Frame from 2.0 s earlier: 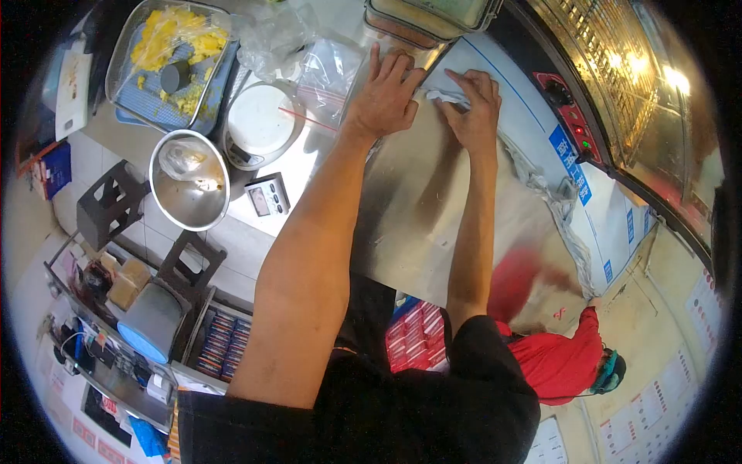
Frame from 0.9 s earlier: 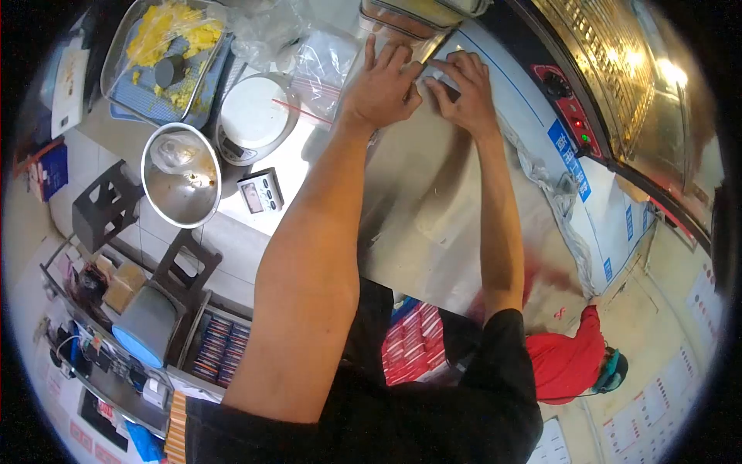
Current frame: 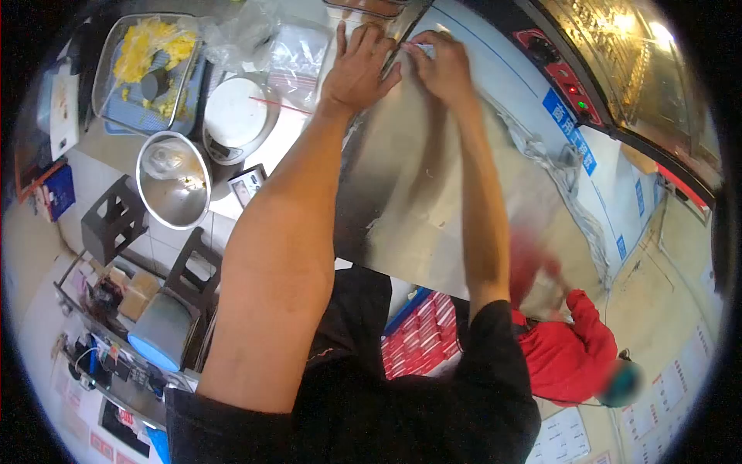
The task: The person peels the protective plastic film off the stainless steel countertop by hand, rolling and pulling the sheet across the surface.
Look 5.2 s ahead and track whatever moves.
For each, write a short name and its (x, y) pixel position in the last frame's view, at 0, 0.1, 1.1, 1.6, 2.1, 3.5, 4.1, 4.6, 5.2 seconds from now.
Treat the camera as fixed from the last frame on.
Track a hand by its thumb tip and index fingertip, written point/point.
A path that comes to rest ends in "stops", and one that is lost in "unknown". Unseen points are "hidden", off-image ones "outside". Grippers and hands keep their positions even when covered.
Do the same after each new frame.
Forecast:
white protective plastic film with blue labels: (554, 148) (553, 149) (562, 156) (567, 160) (561, 156) (545, 155) (545, 152) (544, 144) (555, 140)
right hand: (412, 41)/(416, 37) (411, 48)/(415, 42) (419, 47)/(424, 32) (406, 45)/(402, 40) (421, 17)/(424, 19) (420, 43)/(423, 37) (427, 22)/(432, 18) (421, 18)/(434, 18) (427, 12)/(436, 11)

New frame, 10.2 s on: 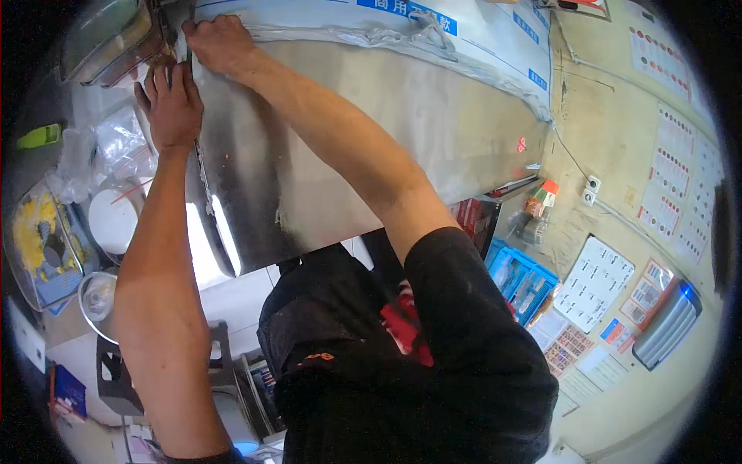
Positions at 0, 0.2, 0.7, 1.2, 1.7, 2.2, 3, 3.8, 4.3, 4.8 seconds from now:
white protective plastic film with blue labels: (406, 32) (404, 27) (367, 28) (368, 21) (370, 17) (369, 23) (385, 30) (319, 30) (331, 31) outside
right hand: (198, 46)/(194, 33) (207, 44)/(201, 30) (197, 49)/(189, 40) (202, 46)/(188, 42) (202, 46)/(192, 41) (219, 46)/(199, 30) (202, 46)/(204, 20) (207, 34)/(193, 38) (207, 46)/(205, 41) (201, 53)/(199, 30)

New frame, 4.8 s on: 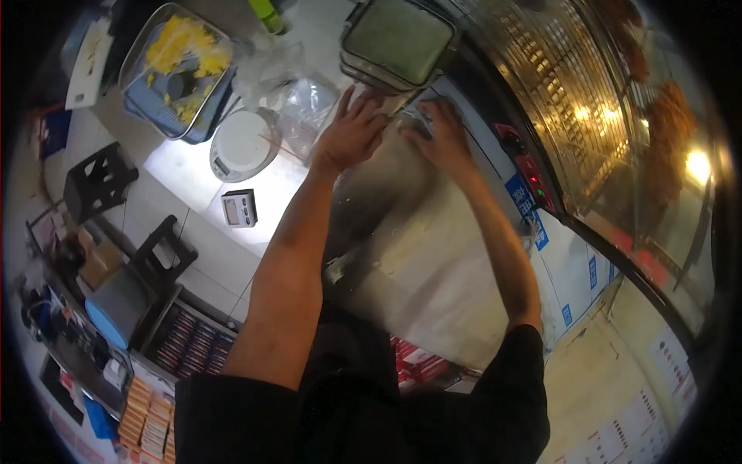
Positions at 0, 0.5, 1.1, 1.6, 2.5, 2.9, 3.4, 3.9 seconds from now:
white protective plastic film with blue labels: (531, 232) (509, 230) (516, 226) (514, 229) (500, 228) (489, 224) (488, 225) (484, 220)
left hand: (381, 134)/(386, 119) (379, 133)/(384, 119) (379, 133)/(384, 117) (381, 137)/(384, 125) (429, 163)/(434, 159) (428, 184)/(432, 184) stops
right hand: (406, 130)/(420, 113) (412, 112)/(419, 100) (408, 90)/(414, 93) (410, 88)/(416, 88) (421, 77)/(424, 74) (425, 76)/(427, 78) (433, 70)/(437, 75) (433, 68)/(438, 77)

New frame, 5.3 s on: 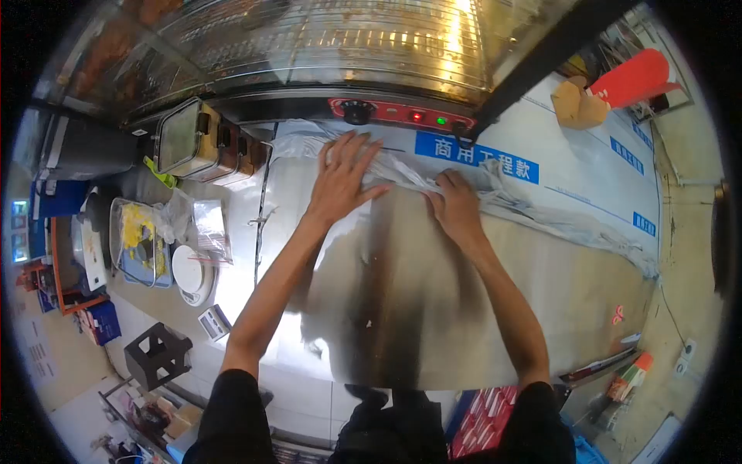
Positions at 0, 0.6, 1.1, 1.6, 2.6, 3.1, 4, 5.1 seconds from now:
white protective plastic film with blue labels: (493, 186) (497, 178) (515, 188) (539, 190) (562, 199) (563, 203) (572, 205) (579, 212)
left hand: (383, 178)/(369, 149) (395, 167)/(402, 157) (396, 166)/(402, 151) (525, 204)/(518, 186) (529, 191)/(519, 175) (528, 145)/(512, 146) (570, 175)/(550, 166) (585, 188)/(567, 190)
right hand: (424, 194)/(436, 178) (431, 174)/(432, 156) (477, 199)/(497, 177) (534, 179)/(537, 186) (581, 218)/(587, 223) (604, 196)/(602, 205) (604, 191)/(600, 198) (603, 189)/(602, 197)

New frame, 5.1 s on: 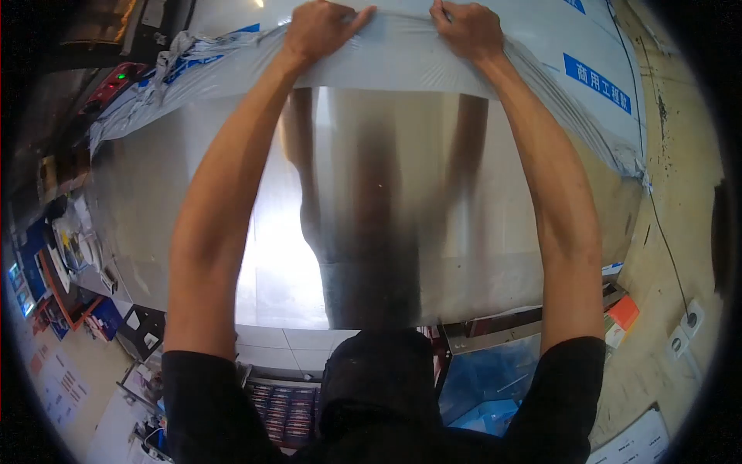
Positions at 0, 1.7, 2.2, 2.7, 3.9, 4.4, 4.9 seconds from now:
white protective plastic film with blue labels: (388, 52) hidden (411, 54) hidden (481, 56) (475, 53) (475, 38)

